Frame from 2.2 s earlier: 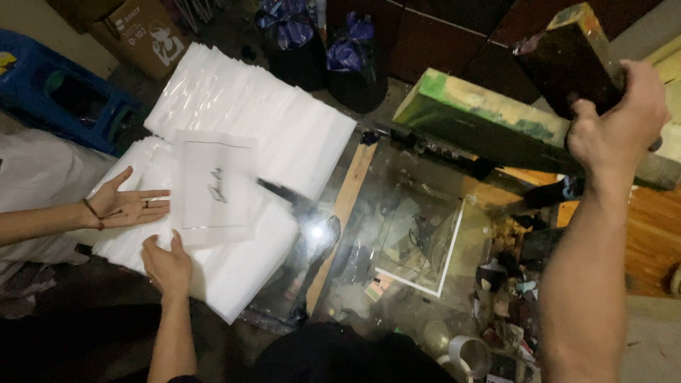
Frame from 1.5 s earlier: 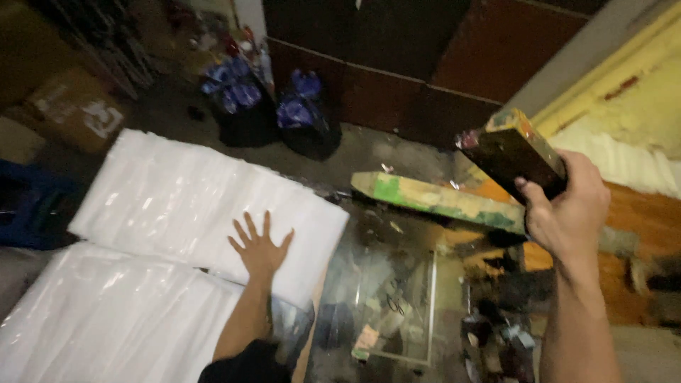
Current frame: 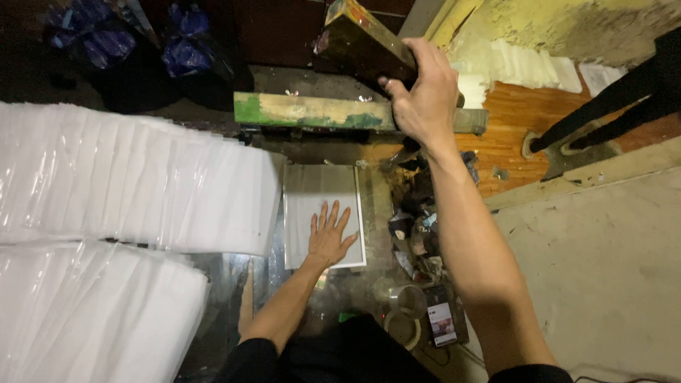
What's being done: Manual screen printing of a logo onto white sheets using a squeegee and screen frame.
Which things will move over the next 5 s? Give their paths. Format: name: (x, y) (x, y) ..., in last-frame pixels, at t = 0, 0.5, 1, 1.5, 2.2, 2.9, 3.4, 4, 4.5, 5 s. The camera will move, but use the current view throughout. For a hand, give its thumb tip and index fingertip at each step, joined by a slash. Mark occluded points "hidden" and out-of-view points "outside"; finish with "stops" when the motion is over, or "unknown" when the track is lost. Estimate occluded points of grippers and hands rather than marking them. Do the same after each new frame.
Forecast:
wooden squeegee: (381, 55) (339, 209) (338, 234) (335, 261) (346, 248) (393, 54) (392, 34) (388, 42) (378, 47) (375, 156)
wooden screen printing frame: (356, 115) (328, 204) (327, 204) (325, 204) (331, 196) (364, 124) (373, 109) (372, 110) (360, 112) (337, 163)
translucent white plastic sheet: (322, 215) hidden hidden hidden hidden (325, 219) (131, 240) (120, 232) stops
translucent white plastic sheet: hidden hidden hidden hidden hidden hidden hidden (265, 190) (324, 216) (329, 249)
left hand: (356, 236)/(347, 209) (293, 295)/(276, 278) (290, 296)/(272, 284) (286, 299)/(262, 301) (294, 284)/(274, 280) (295, 252)/(289, 253) (81, 283)/(61, 298) (280, 214)/(278, 198) (345, 252)/(335, 226) (321, 260)/(299, 241)
right hand: (382, 78)/(399, 50) (343, 218)/(335, 202) (336, 244)/(331, 218) (340, 268)/(334, 250) (354, 253)/(347, 235) (411, 88)/(413, 48) (404, 66)/(414, 36) (397, 70)/(413, 37) (385, 68)/(403, 38) (392, 176)/(387, 152)

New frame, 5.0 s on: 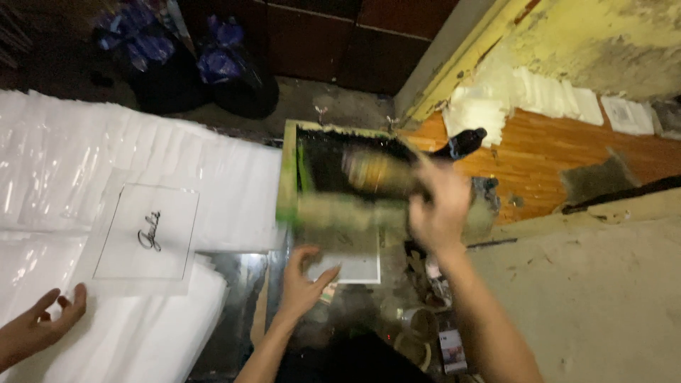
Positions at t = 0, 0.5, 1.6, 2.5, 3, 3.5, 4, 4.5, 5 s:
wooden squeegee: (399, 176) (351, 149) (349, 269) (397, 195) (428, 71) (430, 74) (430, 52) (422, 59) (412, 68)
wooden screen printing frame: (362, 179) (344, 219) (341, 211) (358, 188) (396, 135) (400, 129) (405, 122) (398, 121) (387, 125)
translucent white plastic sheet: (346, 261) (346, 261) (346, 261) (346, 261) (343, 230) (312, 240) (119, 258) (119, 258) hidden
translucent white plastic sheet: hidden hidden hidden hidden hidden hidden hidden (306, 217) (338, 226)
left hand: (335, 271)/(315, 250) (301, 304)/(286, 285) (297, 300)/(273, 295) (302, 236)/(293, 222) (301, 257)/(299, 262) (269, 270)/(267, 278) (212, 243)/(185, 222) (324, 239)/(320, 222) (360, 255)/(351, 229)
right hand: (414, 195)/(412, 173) (353, 164)/(341, 145) (353, 278)/(345, 260) (416, 222)/(410, 195) (445, 106)/(452, 64) (441, 96)/(452, 56) (435, 79)/(452, 49) (428, 84)/(448, 51) (420, 89)/(438, 58)

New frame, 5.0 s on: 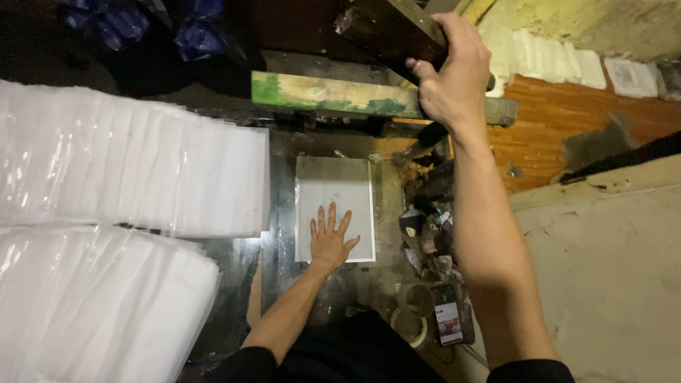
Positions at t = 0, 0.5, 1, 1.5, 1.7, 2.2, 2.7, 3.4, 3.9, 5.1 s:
wooden squeegee: (402, 37) (363, 235) (342, 182) (347, 251) (342, 224) (341, 206) (418, 99) (427, 10) (422, 35) (374, 213)
wooden screen printing frame: (378, 102) (342, 188) (337, 196) (332, 194) (336, 191) (337, 198) (373, 139) (398, 94) (390, 105) (347, 173)
translucent white plastic sheet: (334, 209) hidden hidden hidden hidden hidden (337, 213) (144, 230) (100, 232) (100, 232)
translucent white plastic sheet: hidden hidden hidden hidden hidden hidden hidden hidden (235, 186) (342, 261)
left hand: (358, 237)/(348, 211) (307, 276)/(282, 257) (301, 287)/(282, 270) (296, 287)/(272, 292) (293, 290)/(273, 286) (301, 285)/(279, 288) (295, 215)/(290, 211) (93, 278)/(95, 285) (250, 201)/(252, 189) (315, 263)/(298, 248)
right hand: (412, 61)/(430, 24) (376, 237)/(365, 216) (343, 199)/(340, 173) (352, 265)/(343, 243) (347, 239)/(339, 217) (343, 217)/(336, 195) (433, 131)/(433, 91) (433, 44)/(453, 16) (430, 60)/(447, 28) (399, 216)/(388, 197)

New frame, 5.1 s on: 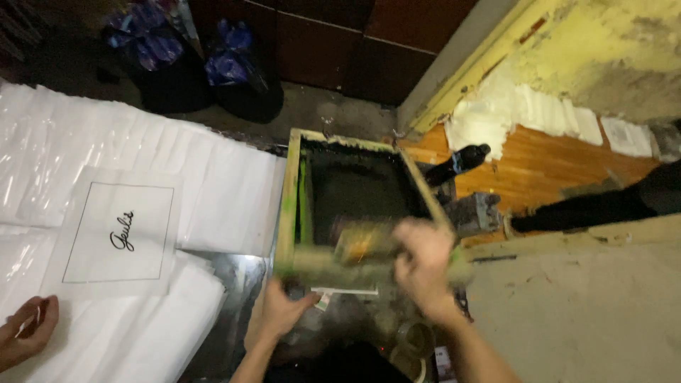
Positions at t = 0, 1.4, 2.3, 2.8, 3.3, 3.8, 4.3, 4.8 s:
wooden squeegee: (383, 243) (351, 275) (375, 248) (438, 100) (437, 73) (443, 82) (426, 81) (428, 82)
wooden screen printing frame: (360, 202) (343, 219) (354, 205) (401, 150) (405, 135) (411, 140) (396, 136) (397, 136)
translucent white plastic sheet: (346, 287) hidden hidden (344, 243) (147, 249) (101, 248) stops
translucent white plastic sheet: hidden hidden hidden hidden hidden (243, 197) (341, 237) (340, 234)
left hand: (320, 287)/(304, 271) (297, 309)/(272, 308) (308, 279)/(291, 271) (308, 261)/(301, 263) (105, 283)/(99, 297) (264, 217)/(259, 197) (361, 273)/(352, 244) (359, 271)/(350, 240)
right hand: (406, 248)/(398, 229) (348, 288)/(349, 266) (380, 259)/(382, 235) (449, 123)/(457, 90) (444, 93)/(460, 61) (445, 100)/(464, 67) (431, 97)/(455, 65) (428, 97)/(453, 67)

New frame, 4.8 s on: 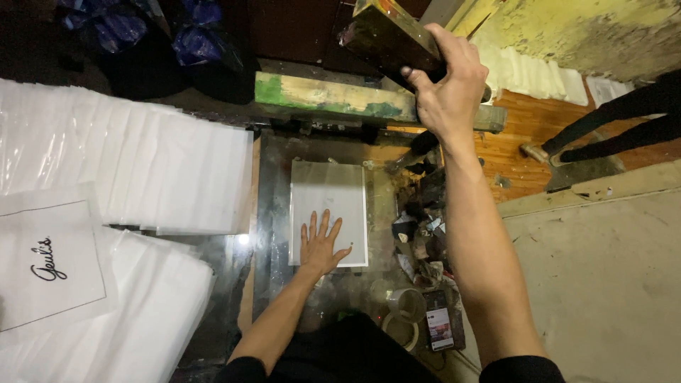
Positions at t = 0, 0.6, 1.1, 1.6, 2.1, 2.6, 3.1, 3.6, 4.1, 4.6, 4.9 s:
wooden squeegee: (402, 46) (345, 193) (342, 230) (339, 258) (334, 168) (400, 130) (410, 37) (416, 31) (409, 37) (402, 42) (399, 44)
wooden screen printing frame: (375, 106) (332, 199) (332, 199) (331, 199) (331, 203) (360, 154) (382, 110) (390, 105) (385, 103) (377, 107) (375, 107)
translucent white plastic sheet: (328, 213) hidden hidden hidden hidden (329, 221) (258, 216) (76, 218) stops
translucent white plastic sheet: hidden hidden hidden hidden hidden hidden hidden hidden (310, 210) (326, 215) (328, 212)
left hand: (350, 248)/(339, 219) (295, 287)/(279, 272) (294, 291)/(274, 274) (283, 294)/(262, 288) (291, 288)/(270, 283) (279, 209)/(279, 204) (207, 255)/(209, 256) (213, 218)/(189, 198) (345, 247)/(340, 228) (359, 254)/(358, 233) (359, 254)/(358, 231)
right hand: (403, 63)/(426, 27) (347, 205)/(341, 187) (343, 241)/(340, 214) (340, 260)/(335, 246) (329, 183)/(329, 158) (418, 163)/(417, 126) (426, 70)/(436, 37) (423, 59)/(441, 30) (416, 60)/(435, 28) (404, 63)/(427, 34) (408, 70)/(427, 36)

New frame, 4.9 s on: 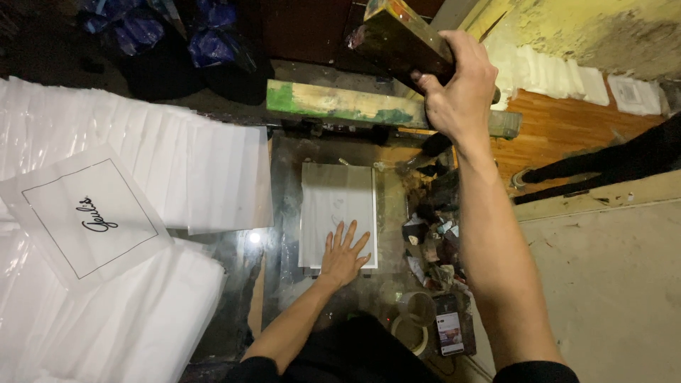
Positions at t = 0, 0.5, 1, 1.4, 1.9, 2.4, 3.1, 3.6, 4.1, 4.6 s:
wooden squeegee: (410, 50) (354, 200) (351, 238) (352, 257) (346, 150) (386, 225) hidden hidden (434, 23) (431, 33)
wooden screen printing frame: (385, 113) (342, 205) (341, 200) (338, 197) (341, 205) (353, 185) hidden hidden (382, 94) (395, 106)
translucent white plastic sheet: (337, 215) hidden hidden hidden hidden hidden (330, 219) (26, 303) outside outside
left hand: (367, 257)/(367, 234) (302, 291)/(287, 275) (299, 290)/(278, 272) (298, 292)/(274, 292) (298, 290)/(274, 283) (303, 258)/(289, 240) (298, 244)/(295, 251) (31, 376)/(35, 376) outside (262, 207)/(261, 189)
right hand: (418, 75)/(438, 42) (355, 210)/(349, 193) (348, 247)/(345, 221) (356, 275)/(348, 248) (346, 170)/(343, 141) (408, 243)/(400, 216) unknown

